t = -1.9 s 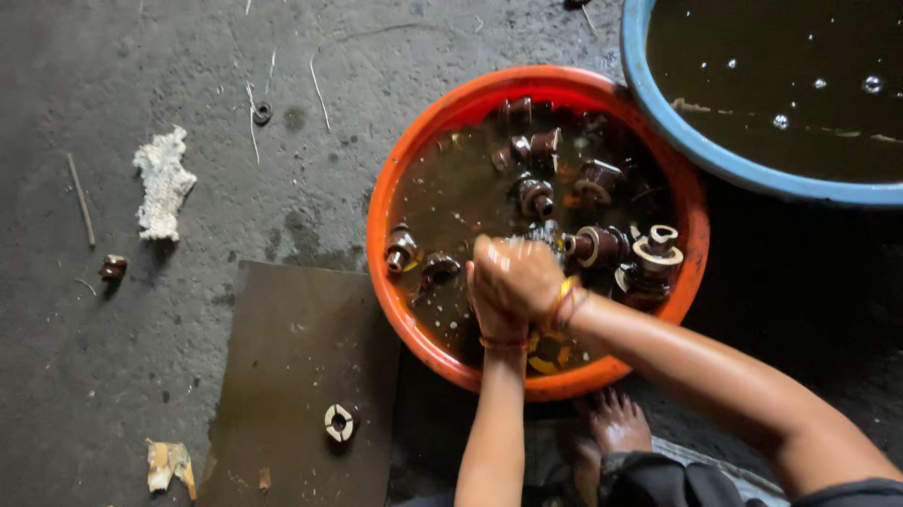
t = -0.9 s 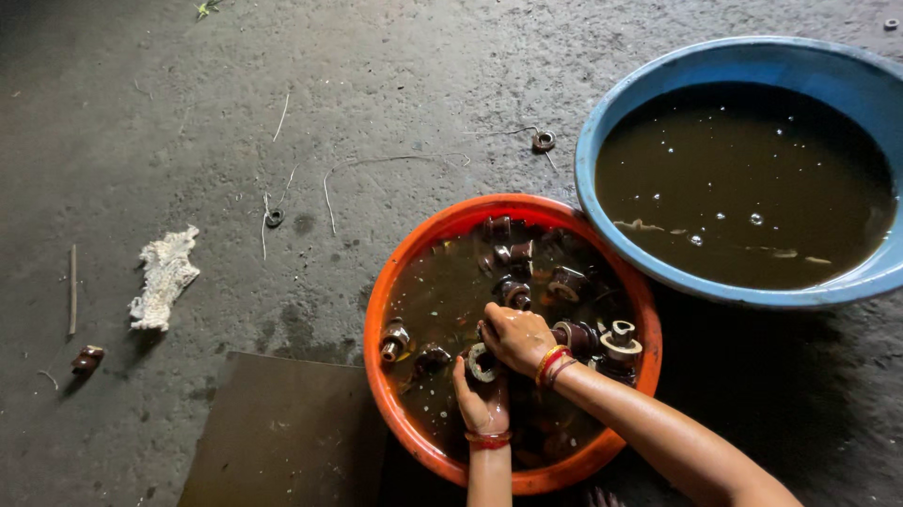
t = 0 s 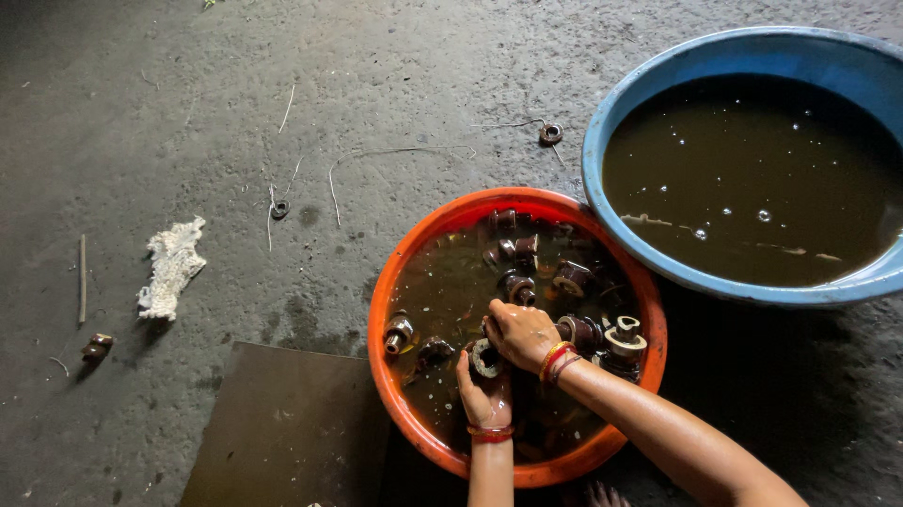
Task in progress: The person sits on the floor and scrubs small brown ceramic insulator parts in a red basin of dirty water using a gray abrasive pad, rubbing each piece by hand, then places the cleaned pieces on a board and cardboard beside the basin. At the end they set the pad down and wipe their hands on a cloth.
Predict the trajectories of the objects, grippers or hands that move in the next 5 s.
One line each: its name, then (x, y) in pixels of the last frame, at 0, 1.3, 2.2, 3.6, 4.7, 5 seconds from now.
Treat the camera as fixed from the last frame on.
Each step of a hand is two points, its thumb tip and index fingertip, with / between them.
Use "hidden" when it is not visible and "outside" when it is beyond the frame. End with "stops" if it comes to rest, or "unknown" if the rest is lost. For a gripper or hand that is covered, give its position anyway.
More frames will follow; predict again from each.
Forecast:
gray abrasive scrubbing pad: (490, 325) hidden (472, 297) (482, 321) (487, 350) (479, 325)
brown ceramic insulator with notched white face: (485, 358) (486, 351) (482, 350) (476, 346) (476, 366) (466, 340)
left hand: (459, 356)/(480, 340) (458, 345)/(482, 327) (454, 352)/(471, 331) (443, 358)/(460, 336) (442, 346)/(477, 324) (445, 330)/(468, 306)
right hand: (485, 321)/(501, 320) (485, 305)/(497, 299) (466, 296)/(460, 294) (495, 311)/(498, 287) (501, 386)/(482, 360) (483, 359)/(475, 329)

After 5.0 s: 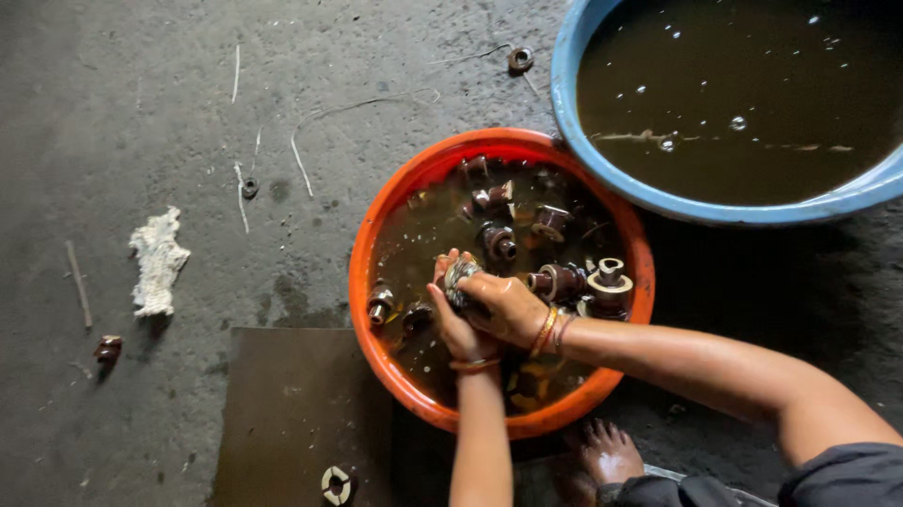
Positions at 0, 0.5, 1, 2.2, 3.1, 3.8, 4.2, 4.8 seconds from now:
gray abrasive scrubbing pad: (461, 280) (460, 280) (505, 278) (512, 298) (447, 240) (519, 281) (488, 329) hidden
brown ceramic insulator with notched white face: (453, 296) (437, 301) (418, 306) (470, 327) (462, 331) hidden hidden (471, 325)
left hand: (430, 289)/(452, 260) (426, 288)/(452, 265) (383, 270)/(436, 279) (450, 311)/(472, 303) (434, 325)/(453, 309) (487, 308)/(497, 298) (470, 309)/(486, 299) (444, 319)/(462, 302)
right hand: (470, 314)/(457, 285) (470, 314)/(456, 281) (516, 297)/(504, 279) (481, 326)/(491, 319) (461, 268)/(454, 260) (454, 316)/(458, 307) (457, 303)/(468, 295) (434, 230)/(448, 219)

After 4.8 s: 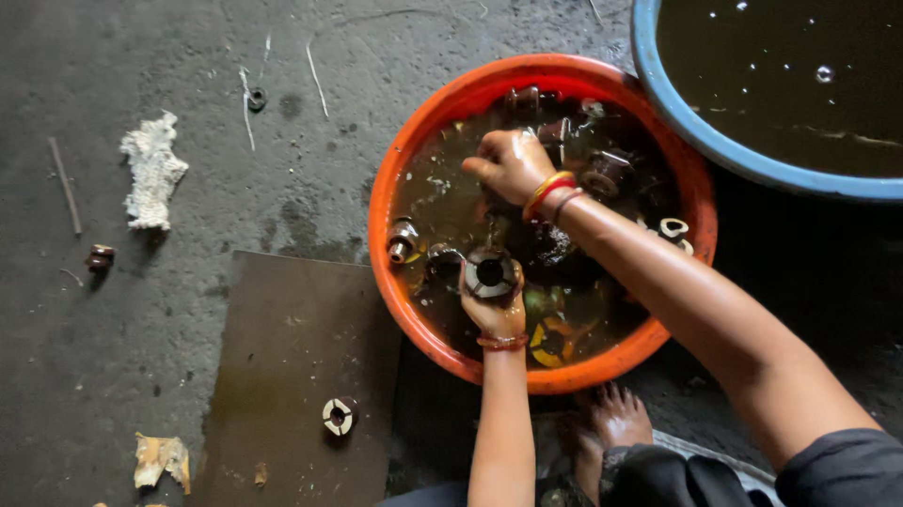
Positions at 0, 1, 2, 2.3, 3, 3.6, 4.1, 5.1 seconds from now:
gray abrasive scrubbing pad: hidden (491, 240) (521, 211) (521, 215) (555, 220) (563, 234) (526, 221) (464, 262)
brown ceramic insulator with notched white face: (490, 275) hidden (514, 230) (512, 239) (341, 320) (348, 395) stops
left hand: (461, 265)/(481, 249) (468, 256)/(496, 235) (490, 188)/(531, 204) (497, 212)/(509, 223) (341, 303)/(338, 314) (424, 265)/(411, 259) (497, 293)/(486, 273) (454, 254)/(475, 250)
right hand: (463, 168)/(479, 157) (508, 266)/(498, 256) (532, 208)/(527, 200) (516, 227)/(514, 208) (541, 236)/(545, 209) (555, 243)/(556, 218) (518, 237)/(526, 202) (475, 292)/(460, 277)

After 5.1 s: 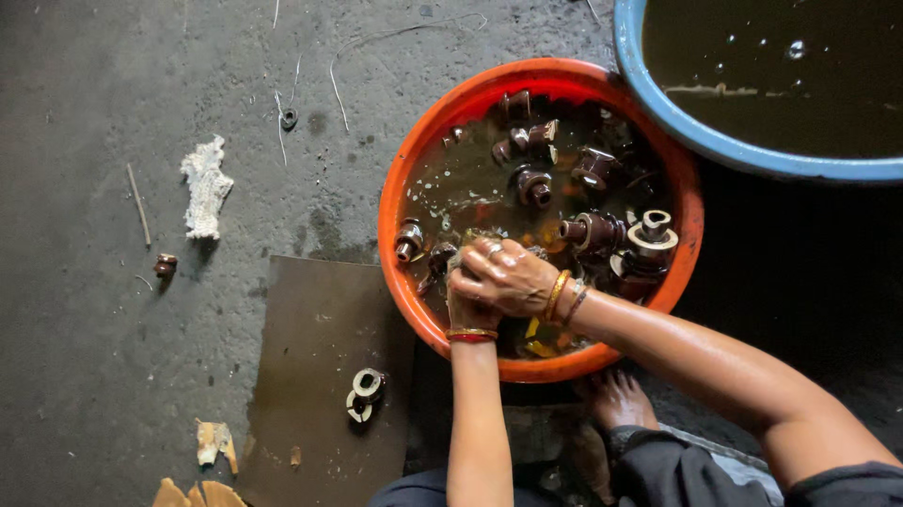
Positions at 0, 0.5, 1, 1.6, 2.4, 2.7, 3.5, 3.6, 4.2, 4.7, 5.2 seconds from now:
gray abrasive scrubbing pad: (463, 259) hidden hidden (446, 253) (474, 194) (482, 176) (550, 238) (549, 242) (503, 239) (516, 264) (522, 254)
reddish-brown ceramic insulator: hidden hidden (450, 286) (452, 284) (455, 281) (467, 277) (473, 265) (476, 260) (436, 254) (366, 335) (372, 400)
left hand: (463, 254)/(483, 249) (458, 259)/(480, 252) (420, 271)/(444, 266) (453, 260)/(474, 250) (433, 271)/(460, 265) (440, 260)/(461, 257) (453, 256)/(469, 246) (450, 253)/(473, 245) (406, 243)/(437, 218) (382, 321)/(359, 314) (391, 380)/(373, 391)
right hand: (474, 288)/(459, 273) (467, 273)/(470, 260) (462, 211)/(471, 197) (472, 271)/(459, 261) (470, 202)/(467, 193) (475, 216)/(474, 214) (469, 241)/(477, 243) (478, 227)/(484, 243) (511, 213)/(506, 226) (503, 256)/(523, 255) (508, 253)/(532, 250)

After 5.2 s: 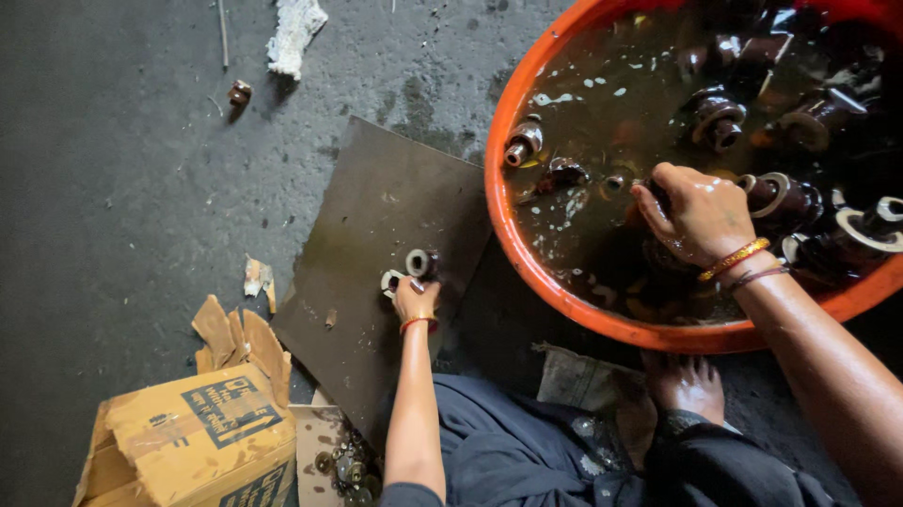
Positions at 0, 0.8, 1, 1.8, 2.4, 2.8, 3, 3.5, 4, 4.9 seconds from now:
gray abrasive scrubbing pad: (652, 197) (649, 131) (649, 117) (655, 132) (623, 161) (628, 121) (630, 98) (689, 185) (664, 160) (613, 110)
dark brown ceramic insulator with narrow neck: hidden hidden hidden (579, 146) (593, 164) (606, 179) (600, 180) (587, 206) (580, 196) (568, 176)
left hand: (439, 279)/(418, 284) (610, 193)/(615, 156) (593, 201)/(608, 160) (587, 156)/(583, 136) (572, 179)/(594, 170) (582, 195)/(602, 162) (583, 177)/(590, 150) (549, 175)/(586, 150) (557, 174)/(603, 175) (533, 186)/(537, 166)
right hand: (636, 191)/(665, 196) (642, 135)/(653, 110) (626, 149)/(635, 119) (667, 146)/(657, 127) (593, 187)/(603, 164) (629, 107)/(629, 137) (619, 113)/(635, 117) (616, 199)/(630, 192) (605, 215)/(603, 194) (604, 122)/(629, 89)

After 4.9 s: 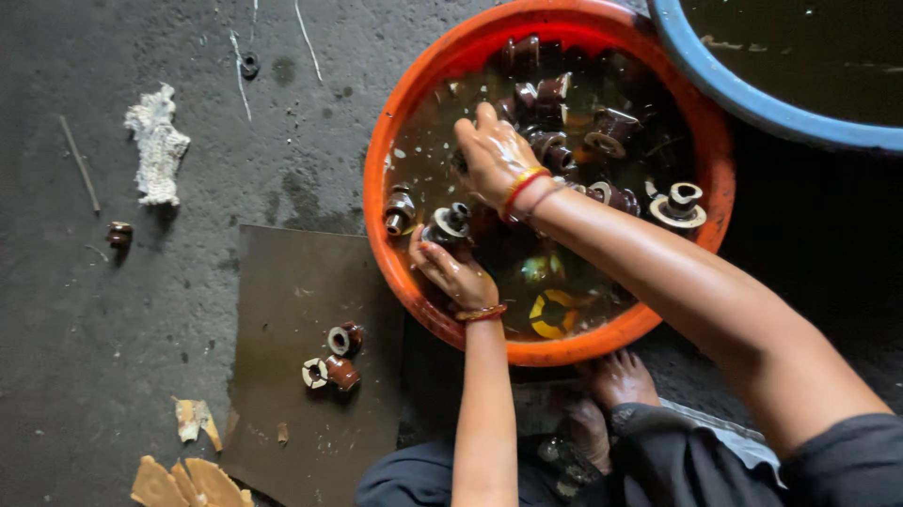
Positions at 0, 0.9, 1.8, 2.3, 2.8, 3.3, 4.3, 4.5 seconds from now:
gray abrasive scrubbing pad: (463, 159) (449, 163) (486, 205) (486, 192) (502, 201) (510, 186) (524, 148) (530, 144)
dark brown ceramic insulator with narrow neck: (449, 225) (460, 230) (480, 222) (487, 226) (352, 283) (332, 391) (285, 412) (285, 412)
left hand: (419, 244)/(419, 224) (440, 232)/(439, 218) (463, 198)/(482, 195) (498, 220)/(472, 204) (371, 273)/(344, 276) (350, 390)/(323, 383) (528, 258)/(509, 204) (543, 252)/(514, 199)
right hand: (460, 170)/(469, 139) (454, 165)/(439, 159) (505, 225)/(494, 187) (502, 238)/(484, 209) (495, 231)/(509, 202) (506, 216)/(516, 180) (511, 182)/(533, 148) (512, 173)/(524, 134)

